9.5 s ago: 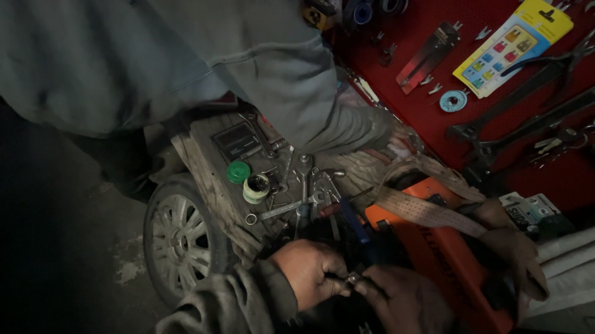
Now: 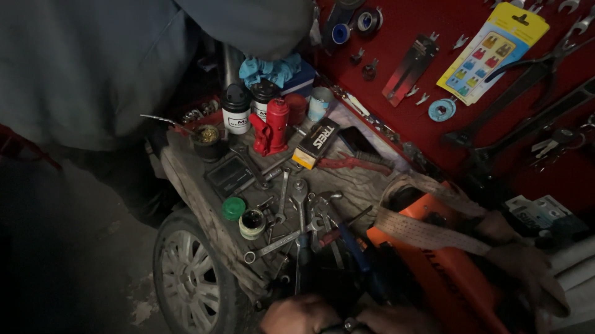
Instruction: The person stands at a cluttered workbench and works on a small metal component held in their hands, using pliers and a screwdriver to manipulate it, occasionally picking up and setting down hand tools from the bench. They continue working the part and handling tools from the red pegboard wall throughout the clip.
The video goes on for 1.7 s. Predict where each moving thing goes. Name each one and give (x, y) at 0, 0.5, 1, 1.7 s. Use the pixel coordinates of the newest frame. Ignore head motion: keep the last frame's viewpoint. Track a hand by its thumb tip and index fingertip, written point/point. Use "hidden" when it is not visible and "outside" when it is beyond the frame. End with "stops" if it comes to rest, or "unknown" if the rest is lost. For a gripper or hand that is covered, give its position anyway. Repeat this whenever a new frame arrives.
dark metal component with shiny stud: (348, 326) (347, 325) (343, 325) (336, 312)
left hand: (321, 324)/(325, 319) (332, 332)/(332, 318) outside/(329, 325) (330, 333)/(333, 315)

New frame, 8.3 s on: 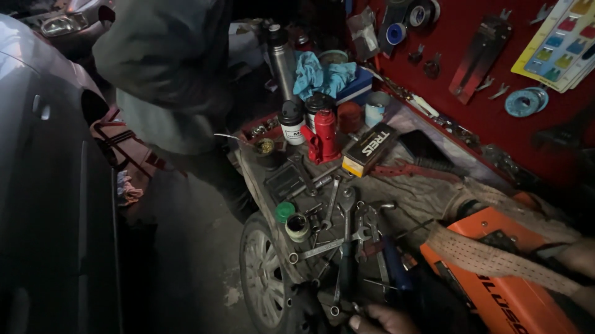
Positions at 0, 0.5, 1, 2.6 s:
dark metal component with shiny stud: (353, 312) (367, 307) (354, 311) (356, 316)
right hand: (353, 321)/(347, 313) (373, 313)/(368, 308) (365, 320)/(360, 299) (350, 326)/(352, 308)

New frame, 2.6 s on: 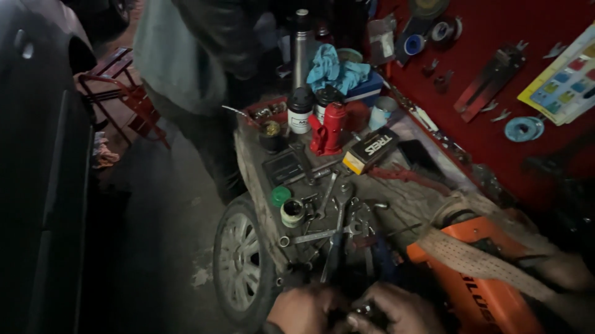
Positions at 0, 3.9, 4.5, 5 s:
blue-handled hammer: (383, 254) hidden (397, 266) (383, 256)

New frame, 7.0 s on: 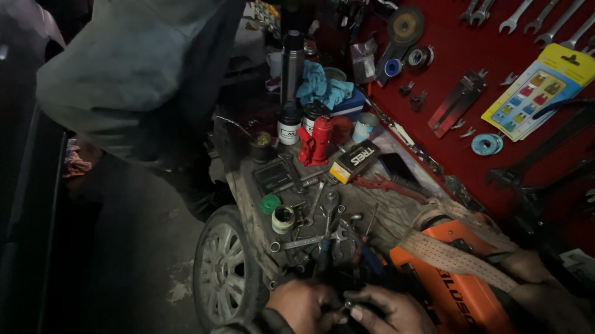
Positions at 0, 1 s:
dark metal component with shiny stud: (348, 306) (340, 317)
right hand: (354, 313)/(346, 299) (346, 326)/(343, 318)

